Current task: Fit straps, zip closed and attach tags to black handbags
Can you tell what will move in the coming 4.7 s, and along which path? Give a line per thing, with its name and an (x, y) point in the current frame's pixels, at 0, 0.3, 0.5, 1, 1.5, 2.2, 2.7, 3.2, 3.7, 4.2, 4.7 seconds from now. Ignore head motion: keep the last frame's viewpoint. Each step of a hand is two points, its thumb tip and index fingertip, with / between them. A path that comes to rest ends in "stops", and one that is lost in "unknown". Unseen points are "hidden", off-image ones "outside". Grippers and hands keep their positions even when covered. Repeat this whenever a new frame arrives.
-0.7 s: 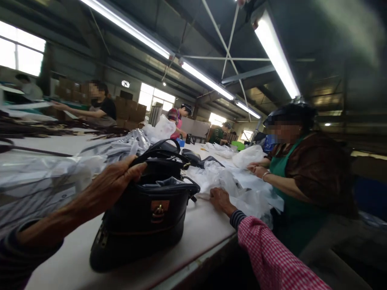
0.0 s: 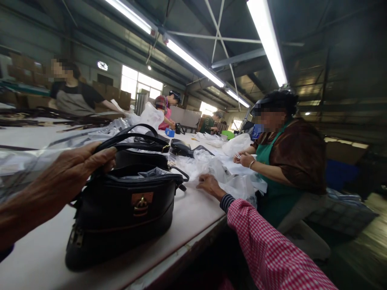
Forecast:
black handbag with gold lock: (126, 216) (125, 215) (125, 215) (112, 219) (102, 225) (107, 223) (104, 222) (107, 220) (112, 215) (106, 221) (106, 222)
white ribbed plastic tie strip: hidden hidden (199, 183) (142, 168) (135, 145) hidden hidden (109, 131) (109, 135) (103, 143) (97, 140)
left hand: (117, 151)/(108, 165) (118, 150)/(110, 164) (116, 149)/(109, 166) (108, 142)/(108, 163) (97, 138)/(99, 155) (102, 139)/(111, 149) (106, 143)/(115, 147) (110, 148)/(120, 151) (102, 141)/(108, 151) (99, 141)/(102, 149) (100, 143)/(101, 149)
right hand: (196, 184)/(199, 184) (200, 178)/(199, 181) (209, 173)/(206, 178) (137, 157)/(152, 153) (125, 147)/(129, 143) (117, 144)/(129, 138) (109, 154)/(111, 148) (108, 138)/(107, 143) (95, 136)/(105, 140) (93, 145)/(108, 136) (91, 147)/(101, 140)

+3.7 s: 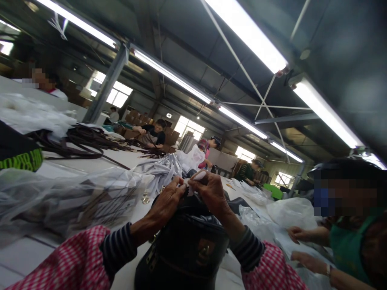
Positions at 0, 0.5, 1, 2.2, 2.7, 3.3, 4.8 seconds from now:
white ribbed plastic tie strip: (195, 180) (190, 186) (188, 183) (188, 186) (190, 187) (191, 189) (190, 181)
left hand: (187, 183)/(185, 189) (188, 183)/(184, 188) (188, 185)/(184, 188) (188, 187)/(186, 188) (189, 188)/(188, 190) (188, 190)/(188, 190) (194, 199)/(191, 204)
right hand: (188, 180)/(191, 183) (191, 188)/(192, 180) (191, 190)/(190, 183) (189, 187)/(191, 187) (189, 190)/(189, 189) (193, 185)/(191, 188) (189, 168)/(191, 173)

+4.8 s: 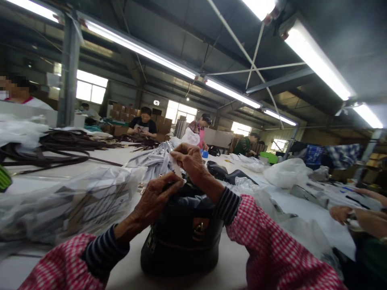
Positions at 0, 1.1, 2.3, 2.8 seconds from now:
black handbag with gold lock: (181, 234) (191, 237) (190, 236) (187, 239)
white ribbed plastic tie strip: (176, 166) (183, 174) (192, 190) (190, 185)
left hand: (184, 183)/(182, 189) (189, 183)/(177, 173) (179, 196)/(185, 195) (174, 199)/(175, 198)
right hand: (172, 153)/(176, 158) (192, 182)/(195, 173) (202, 206)/(199, 204) (204, 204)/(196, 194)

